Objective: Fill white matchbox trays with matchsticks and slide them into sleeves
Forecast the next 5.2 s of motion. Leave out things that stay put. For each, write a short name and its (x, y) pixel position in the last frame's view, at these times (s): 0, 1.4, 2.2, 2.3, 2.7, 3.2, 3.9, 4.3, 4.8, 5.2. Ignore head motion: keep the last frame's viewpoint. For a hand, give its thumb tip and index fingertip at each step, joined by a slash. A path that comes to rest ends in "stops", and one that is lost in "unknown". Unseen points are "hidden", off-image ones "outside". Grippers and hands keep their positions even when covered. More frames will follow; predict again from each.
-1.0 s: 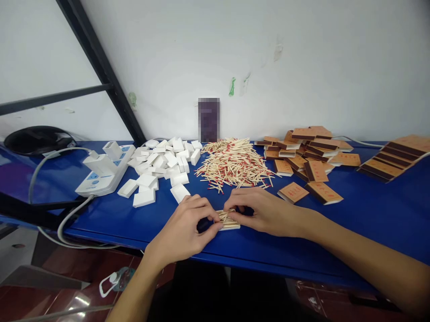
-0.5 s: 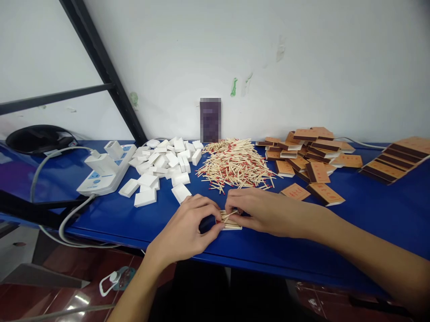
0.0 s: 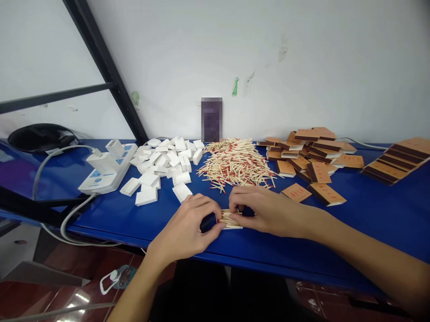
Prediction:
red-tipped matchstick: hidden hidden hidden hidden hidden hidden (215, 187) (227, 198) (236, 198) (237, 199)
left hand: (222, 223)/(221, 222) (222, 229)/(228, 215) (224, 233)/(228, 218) (223, 231)/(227, 215) (214, 211)/(220, 207) (224, 224)/(233, 209) (224, 229)/(229, 214) (224, 232)/(233, 215) (224, 232)/(232, 226) (225, 230)/(230, 228)
right hand: (232, 215)/(238, 219) (231, 224)/(229, 217) (235, 223)/(226, 216) (237, 229)/(227, 214) (240, 223)/(228, 208) (253, 180)/(249, 183) (224, 192)/(220, 194) (239, 200)/(229, 202) (247, 195)/(243, 198) (243, 200)/(243, 203)

